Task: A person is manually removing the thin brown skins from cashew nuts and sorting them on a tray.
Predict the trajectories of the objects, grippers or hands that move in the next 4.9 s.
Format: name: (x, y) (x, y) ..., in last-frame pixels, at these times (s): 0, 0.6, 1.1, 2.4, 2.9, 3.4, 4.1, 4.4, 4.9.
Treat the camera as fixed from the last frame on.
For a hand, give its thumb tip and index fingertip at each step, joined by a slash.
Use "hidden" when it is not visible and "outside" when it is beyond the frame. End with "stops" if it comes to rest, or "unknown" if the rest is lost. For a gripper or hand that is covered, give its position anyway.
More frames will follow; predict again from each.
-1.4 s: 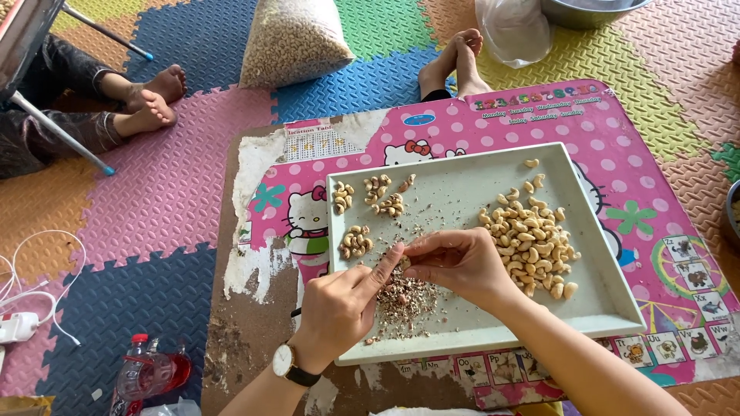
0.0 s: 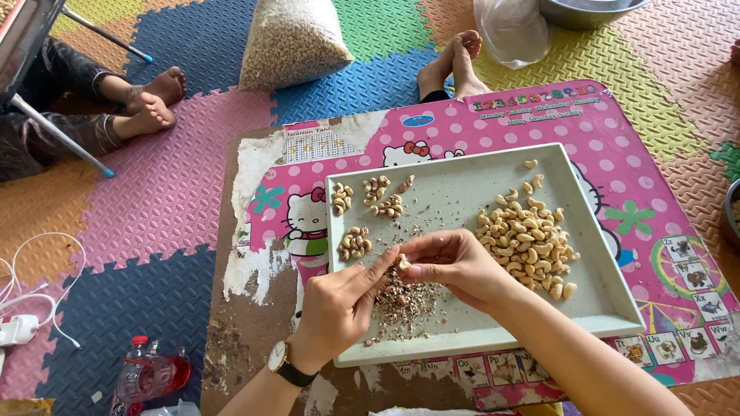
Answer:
right hand: (413, 274)/(402, 251) (411, 272)/(408, 259) stops

